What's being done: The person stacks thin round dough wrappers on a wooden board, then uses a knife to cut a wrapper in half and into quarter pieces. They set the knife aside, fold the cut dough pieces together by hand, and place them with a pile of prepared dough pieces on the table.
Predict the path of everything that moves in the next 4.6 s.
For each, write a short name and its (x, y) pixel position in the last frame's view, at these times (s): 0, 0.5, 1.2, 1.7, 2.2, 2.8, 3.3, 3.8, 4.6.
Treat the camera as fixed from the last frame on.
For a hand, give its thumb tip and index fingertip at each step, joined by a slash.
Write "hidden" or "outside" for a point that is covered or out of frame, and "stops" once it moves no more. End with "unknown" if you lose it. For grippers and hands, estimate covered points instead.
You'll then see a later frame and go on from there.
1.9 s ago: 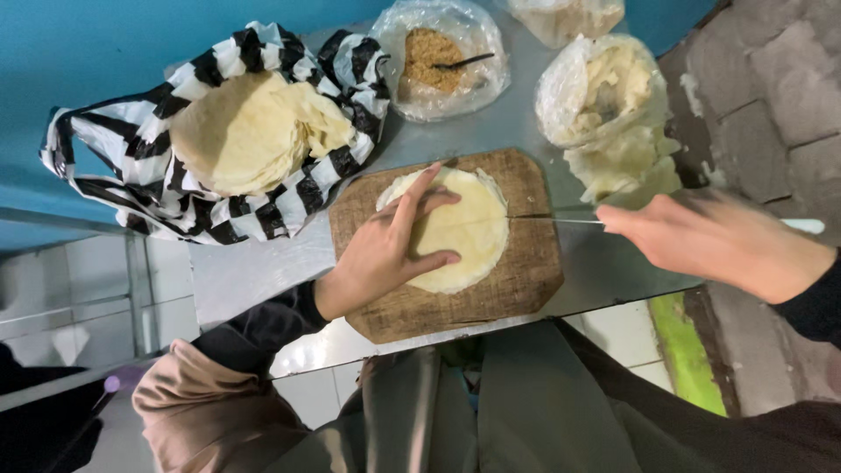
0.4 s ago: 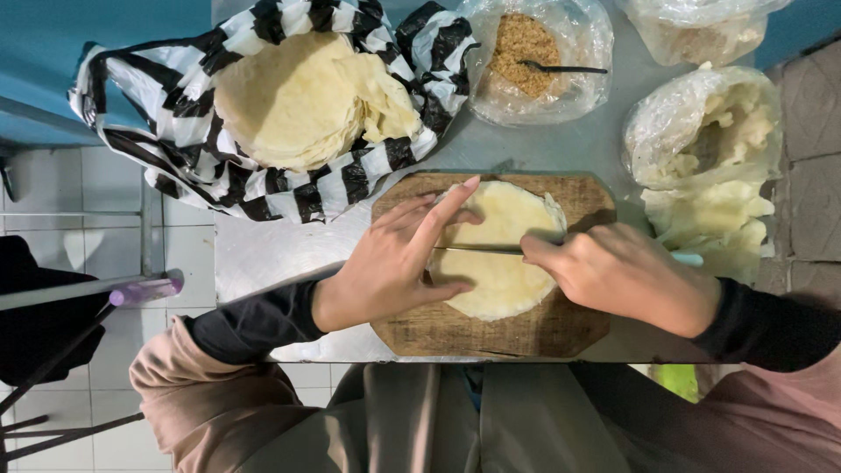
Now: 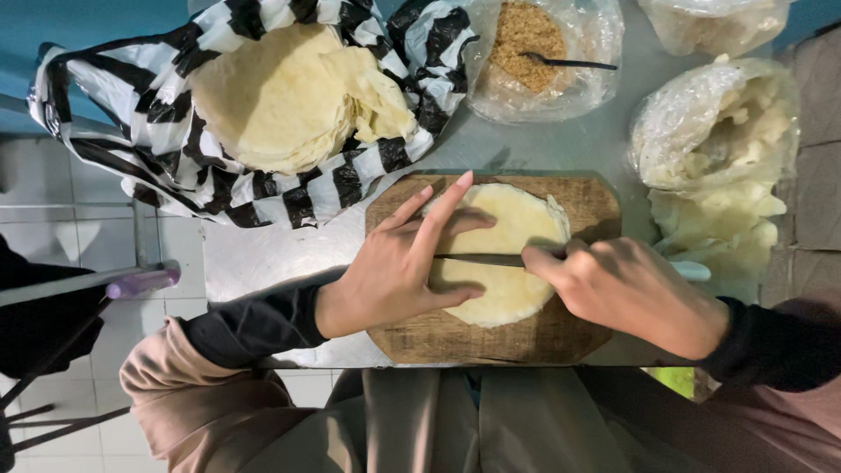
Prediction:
knife with pale handle: (549, 263) (549, 274) (541, 260) (542, 248) (530, 240) (548, 237) (552, 239) (565, 241) (609, 257)
left hand: (479, 299)/(462, 177) (482, 310)/(477, 181) (484, 294)/(478, 164) (482, 285)/(479, 150) (483, 282)/(477, 150) (483, 273)/(475, 143) (483, 280)/(477, 153) (479, 276)/(474, 148) (474, 281)/(474, 161)
right hand: (567, 268)/(548, 256) (573, 277)/(538, 254) (564, 266)/(524, 247) (554, 254)/(520, 235) (546, 254)/(512, 239) (566, 245)/(528, 226) (573, 250)/(539, 233) (588, 254)/(552, 233) (635, 287)/(591, 239)

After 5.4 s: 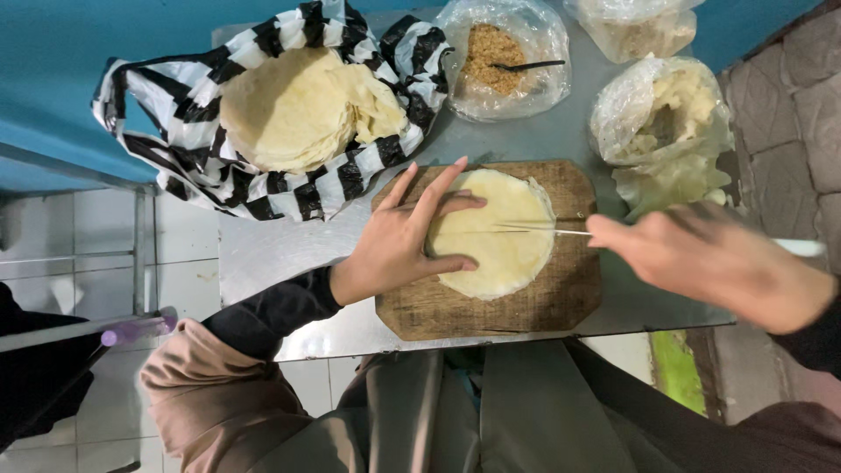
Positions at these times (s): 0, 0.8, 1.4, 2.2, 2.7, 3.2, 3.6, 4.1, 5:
knife with pale handle: (618, 235) (573, 243) (567, 250) (600, 252) (616, 257) (684, 219) (603, 188) (521, 148) (516, 144)
left hand: (475, 271)/(471, 179) (470, 278)/(465, 181) (461, 279)/(451, 177) (467, 277)/(466, 187) (466, 278)/(462, 182) (454, 254)/(448, 158) (450, 192)/(434, 153) (453, 186)/(441, 162) (464, 185)/(457, 168)
right hand: (642, 259)/(601, 217) (593, 253)/(544, 232) (576, 275)/(536, 235) (606, 284)/(568, 239) (649, 271)/(608, 245) (677, 245)/(696, 232) (596, 213)/(611, 184) (505, 181)/(505, 164) (498, 174)/(508, 165)

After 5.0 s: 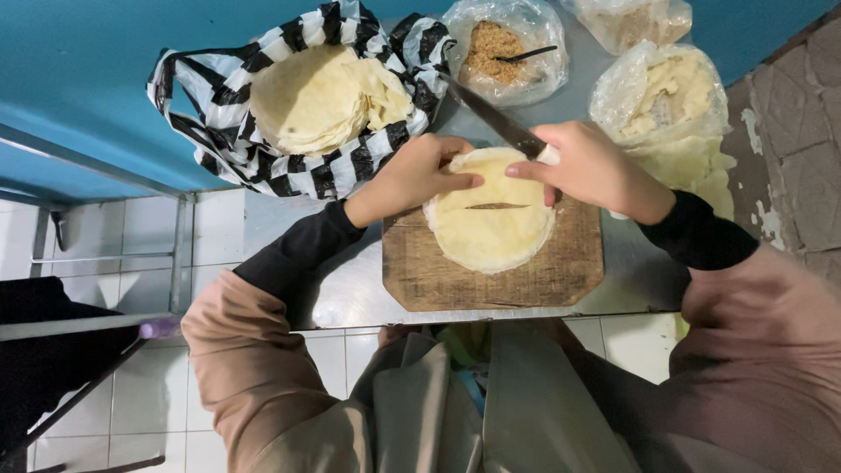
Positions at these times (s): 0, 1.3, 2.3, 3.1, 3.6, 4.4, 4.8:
knife with pale handle: (528, 142) (542, 210) (610, 209) (609, 219) (707, 245) (540, 153) (537, 166)
left hand: (478, 183)/(472, 168) (488, 185)/(484, 178) (491, 183)/(492, 174) (479, 188)/(472, 190) (475, 193)/(472, 194) (490, 201)/(500, 192) (508, 216)/(521, 203)
right hand: (511, 171)/(521, 164) (548, 222)/(532, 212) (620, 237)/(581, 199) (626, 234)/(604, 220) (676, 242)/(690, 237) (530, 212)/(512, 169) (551, 240)/(537, 202)

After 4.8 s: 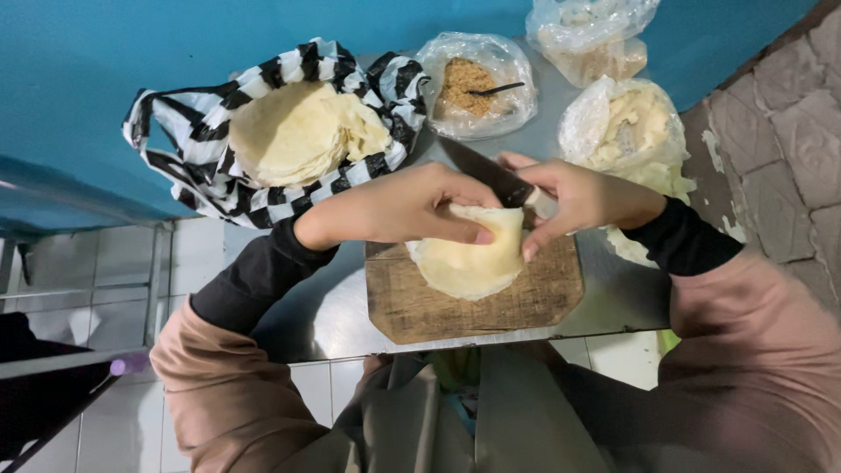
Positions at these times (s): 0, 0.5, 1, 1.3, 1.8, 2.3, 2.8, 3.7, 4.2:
knife with pale handle: (513, 191) (529, 186) (512, 213) (527, 256) (548, 277) (547, 260) (509, 224) (504, 226) (499, 263)
left hand: (486, 241)/(498, 227) (494, 233)/(505, 220) (445, 226)/(453, 195) (432, 278)/(446, 258) (438, 298)/(448, 269) (454, 270)/(431, 229) (451, 276)/(433, 238) (436, 228)/(438, 218) (468, 205)/(453, 187)
right hand: (530, 261)/(514, 225) (528, 254)/(520, 220) (512, 223)/(505, 202) (531, 259)/(500, 243) (545, 275)/(503, 253) (542, 250)/(516, 233) (502, 249)/(499, 219) (507, 260)/(508, 231) (492, 288)/(510, 255)

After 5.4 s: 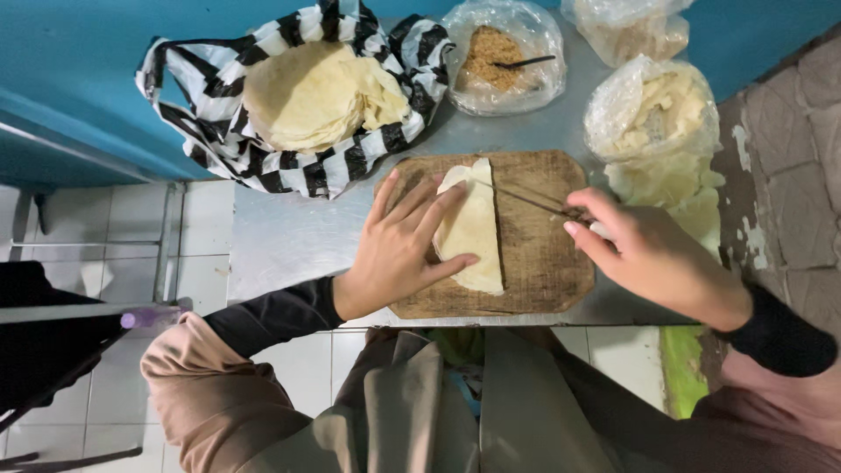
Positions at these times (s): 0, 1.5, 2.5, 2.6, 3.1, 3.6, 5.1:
knife with pale handle: (565, 213) (542, 268) (545, 256) (548, 261) (551, 275) (556, 295) (559, 275)
left hand: (474, 257)/(456, 188) (468, 307)/(420, 205) (470, 304)/(432, 209) (475, 303)/(450, 217) (487, 302)/(474, 221) (496, 317)/(459, 211) (495, 300)/(487, 246)
right hand: (574, 233)/(576, 206) (570, 288)/(515, 259) (569, 261)/(518, 245) (574, 266)/(515, 248) (583, 286)/(533, 272) (599, 304)/(551, 293) (595, 282)/(536, 261)

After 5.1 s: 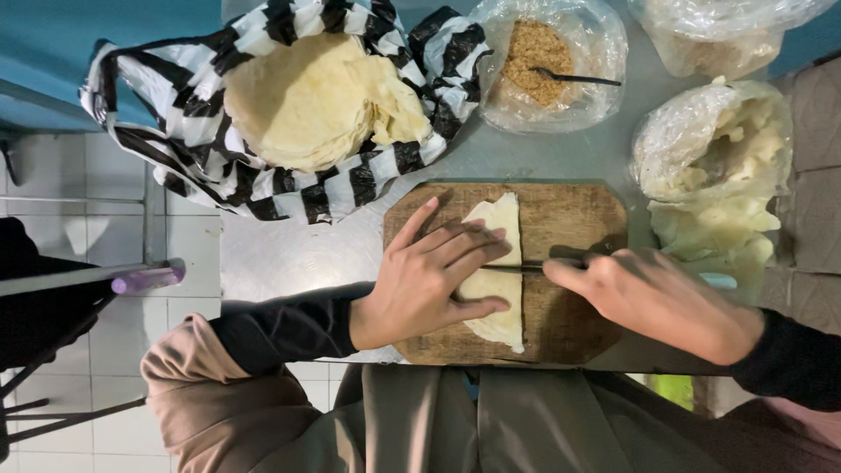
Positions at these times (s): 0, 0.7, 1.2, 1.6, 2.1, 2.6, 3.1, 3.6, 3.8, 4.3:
knife with pale handle: (572, 272) (601, 273) (629, 293) (644, 283) (649, 268) (669, 276) (602, 240) (562, 248) (555, 251) (564, 253)
left hand: (505, 303)/(500, 245) (497, 288)/(498, 247) (499, 282)/(498, 241) (503, 275)/(501, 236) (506, 268)/(505, 227) (502, 261)/(502, 220) (501, 271)/(503, 198) (500, 281)/(499, 210) (499, 285)/(497, 214) (499, 287)/(494, 205)
right hand: (610, 282)/(550, 256) (644, 273)/(582, 252) (655, 329)/(598, 270) (677, 301)/(611, 256) (660, 297)/(611, 259) (687, 314)/(644, 266) (608, 250)/(582, 230) (583, 255)/(526, 238) (578, 258)/(522, 236) (586, 272)/(535, 246)

